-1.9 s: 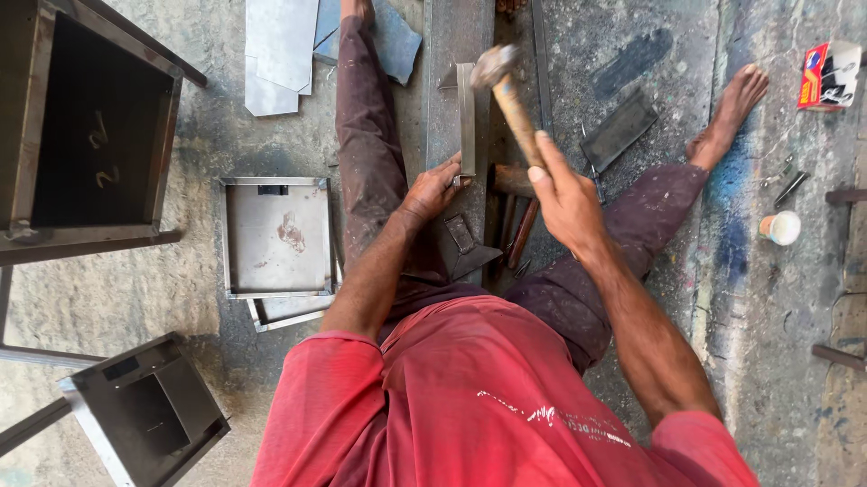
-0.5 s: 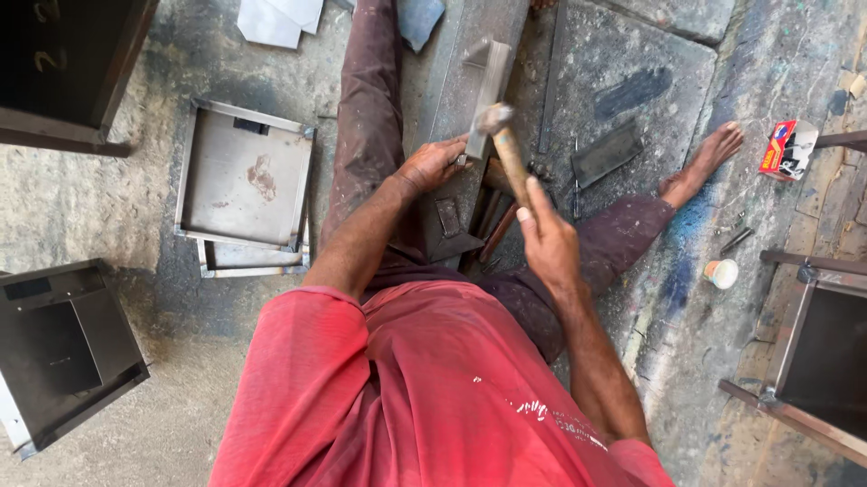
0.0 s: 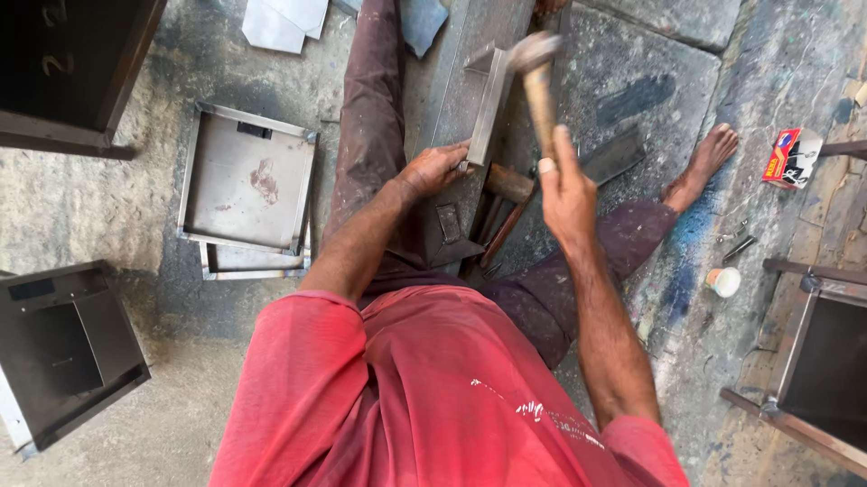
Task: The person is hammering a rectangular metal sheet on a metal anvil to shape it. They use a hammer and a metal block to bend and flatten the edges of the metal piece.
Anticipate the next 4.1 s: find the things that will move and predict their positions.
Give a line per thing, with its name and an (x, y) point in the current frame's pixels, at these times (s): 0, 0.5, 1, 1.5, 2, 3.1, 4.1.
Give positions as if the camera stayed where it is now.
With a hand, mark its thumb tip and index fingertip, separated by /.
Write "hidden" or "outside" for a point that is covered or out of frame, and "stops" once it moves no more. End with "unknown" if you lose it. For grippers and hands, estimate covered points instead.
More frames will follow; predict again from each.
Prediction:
ball-peen hammer with light wooden handle: (540, 103) (532, 107) (569, 210) (567, 233) (557, 175) (582, 246) (567, 214)
small rectangular sheet-metal tray: (486, 104) (488, 111) (487, 117) (478, 119) (456, 114) (447, 95) (463, 92)
left hand: (467, 170)/(473, 154) (465, 169)/(476, 151) (416, 129)/(437, 124) (441, 101)/(410, 80) (411, 83)/(398, 81) (442, 140)/(437, 149) (445, 149)/(448, 159)
right hand: (545, 166)/(562, 132) (540, 160)/(554, 125) (560, 243)/(576, 221) (558, 261)/(573, 243) (553, 223)/(573, 198) (570, 271)/(585, 253) (557, 251)/(573, 228)

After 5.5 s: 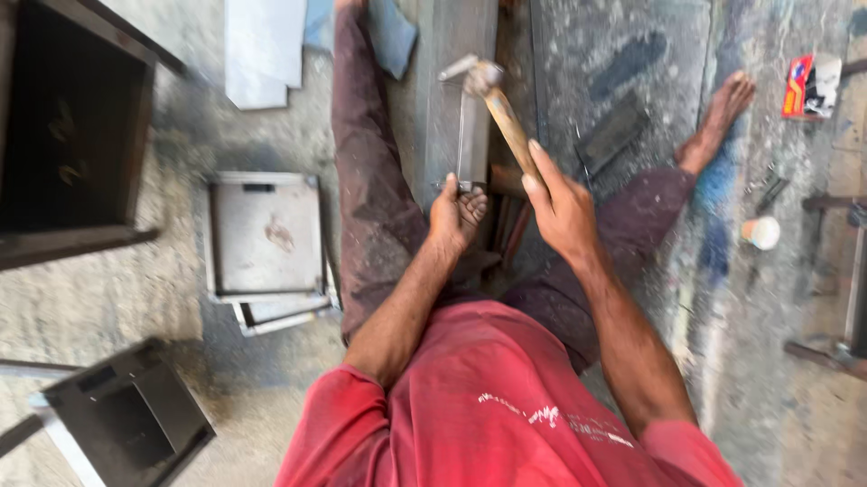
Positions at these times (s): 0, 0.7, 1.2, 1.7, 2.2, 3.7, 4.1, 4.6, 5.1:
ball-peen hammer with light wooden handle: (509, 129) (602, 278) (596, 247) (593, 244) (592, 260) (478, 70) outside outside (518, 79)
small rectangular sheet-metal tray: (467, 129) (441, 85) stops
dark metal block with wide blade: hidden (466, 246) (455, 222) (414, 163) (424, 112) (443, 62) (445, 58) (448, 73) (447, 84)
left hand: (448, 172)/(463, 183) (469, 208)/(432, 205) (465, 203)/(433, 197) (362, 114)/(379, 114) (400, 105)/(404, 78) (465, 76)/(454, 47) (468, 75)/(456, 46) (469, 86)/(458, 57) (464, 97)/(457, 61)
right hand: (529, 178)/(536, 141) (596, 294)/(602, 276) (589, 261)/(596, 241) (586, 249)/(591, 230) (590, 284)/(597, 264) (508, 113)/(506, 68) (554, 58)/outside (578, 88)/(609, 20) (540, 146)/(552, 94)

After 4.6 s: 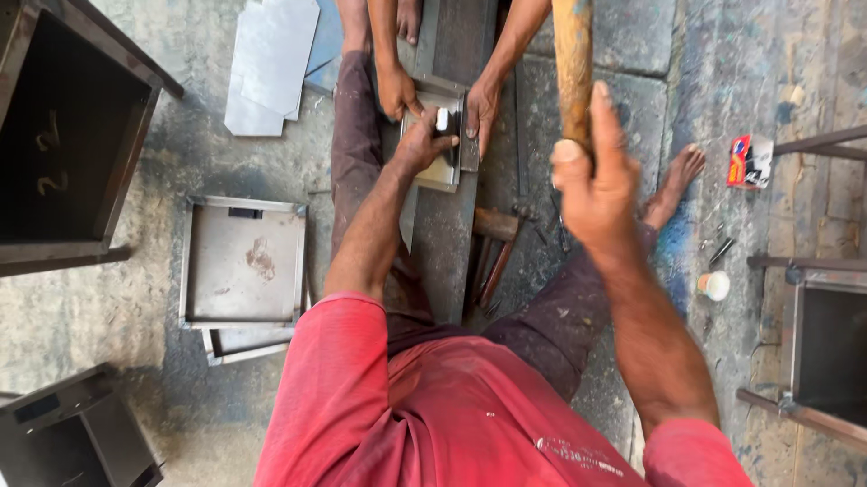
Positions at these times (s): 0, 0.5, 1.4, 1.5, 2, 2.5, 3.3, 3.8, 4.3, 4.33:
ball-peen hammer with light wooden handle: (573, 74) (511, 137) (506, 115) (549, 103) (531, 144) (477, 159) (550, 85) (519, 92) (516, 85) (521, 63)
dark metal block with wide blade: (446, 126) (445, 137) (445, 145) (448, 144) (431, 129) (447, 144) (450, 137) (454, 124) (449, 108) (452, 108)
left hand: (460, 138)/(451, 111) (455, 147)/(450, 115) (455, 156)/(447, 125) (456, 157)/(446, 130) (445, 136)/(429, 114) (460, 158)/(455, 129) (460, 152)/(453, 130) (459, 137)/(451, 105) (463, 127)/(454, 99) (463, 128)/(455, 101)
right hand: (564, 149)/(592, 98) (528, 196)/(539, 152) (530, 190)/(545, 147) (544, 184)/(571, 141) (545, 207)/(558, 164) (505, 196)/(506, 157) (570, 164)/(593, 112) (544, 153)/(557, 100) (543, 136)/(545, 96) (553, 127)/(559, 83)

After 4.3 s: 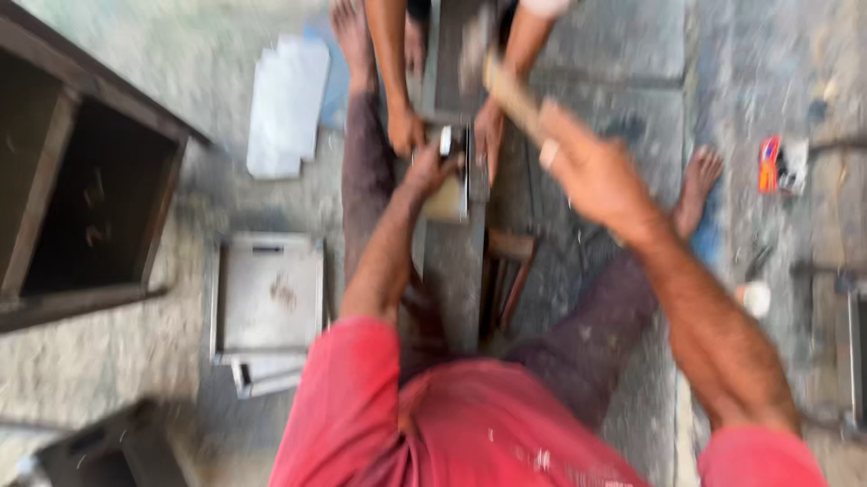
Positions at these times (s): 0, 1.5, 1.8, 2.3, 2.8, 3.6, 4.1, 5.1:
ball-peen hammer with light wooden handle: (512, 97) (589, 335) (604, 351) (599, 348) (570, 290) (507, 205) (507, 213) (503, 243)
small rectangular sheet-metal tray: (446, 176) (446, 176) (446, 176) (446, 176) (443, 172) (457, 203) (454, 203) (466, 206)
dark metal block with wide blade: (450, 145) (445, 218) (487, 306) (578, 286) stops
left hand: (469, 156)/(459, 131) (450, 218)/(449, 216) (493, 302)/(482, 290) (471, 221)/(470, 210) (435, 171)/(420, 165) (446, 200)/(435, 195) (446, 206)/(436, 199) (453, 207)/(443, 202)
right hand: (550, 157)/(553, 113) (585, 360)/(595, 336) (591, 379)/(607, 358) (586, 372)/(600, 351) (564, 331)/(580, 304) (519, 242)/(524, 215) (520, 251)/(527, 223) (511, 287)/(520, 259)

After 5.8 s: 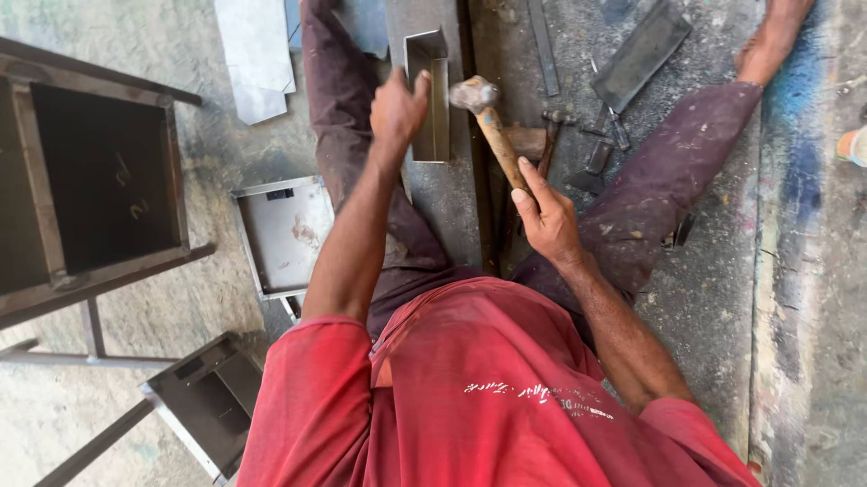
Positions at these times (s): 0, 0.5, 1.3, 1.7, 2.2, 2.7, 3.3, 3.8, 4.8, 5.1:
ball-peen hammer with light wooden handle: (499, 142) (469, 179) (477, 146) (470, 119) (463, 103) (449, 133) (465, 172) (454, 133) (531, 163) (514, 159)
small rectangular sheet-metal tray: (428, 97) (428, 98) (427, 97) (429, 102) (429, 107) (424, 104) (428, 97) (429, 99) (409, 114) (419, 132)
left hand: (421, 74)/(406, 77) (421, 59)/(410, 52) (415, 60)/(408, 53) (420, 57)/(413, 52) (418, 71)/(407, 53) (402, 89)/(401, 67) (405, 82)/(407, 64) (407, 81)/(405, 57) (417, 127)/(382, 109) (418, 128)/(382, 111)
right hand: (518, 194)/(525, 163) (503, 210)/(499, 180) (502, 186)/(503, 155) (492, 165)/(494, 132) (487, 144)/(488, 110) (474, 176)/(474, 145) (488, 210)/(489, 181) (477, 181)/(479, 150) (525, 203)/(536, 205) (513, 202)/(516, 202)

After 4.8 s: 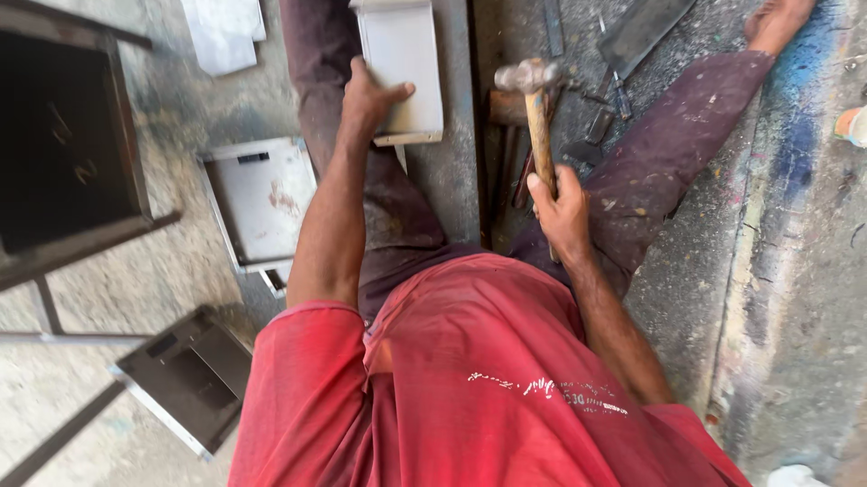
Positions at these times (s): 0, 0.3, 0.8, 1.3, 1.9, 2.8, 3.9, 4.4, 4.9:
ball-peen hammer with light wooden handle: (539, 133) (521, 128) (488, 144) (490, 152) (496, 138) (480, 84) (471, 61) (480, 95) (488, 130)
small rectangular sheet-metal tray: (402, 70) (412, 91) (411, 94) (403, 92) (402, 80) (396, 69) (395, 70) (402, 71) (402, 67)
left hand: (412, 85)/(372, 62) (413, 87)/(371, 65) (411, 85)/(374, 64) (410, 88)/(355, 49) (415, 84)/(351, 45) (411, 85)/(350, 50) (408, 87)/(349, 54) (412, 84)/(349, 50) (418, 82)/(353, 45)
right hand: (532, 176)/(542, 178) (519, 175)/(521, 174) (493, 180)/(495, 183) (497, 184)/(496, 185) (502, 173)/(501, 176) (490, 122)/(492, 136) (483, 96)/(480, 110) (488, 132)/(487, 140) (496, 165)/(493, 171)

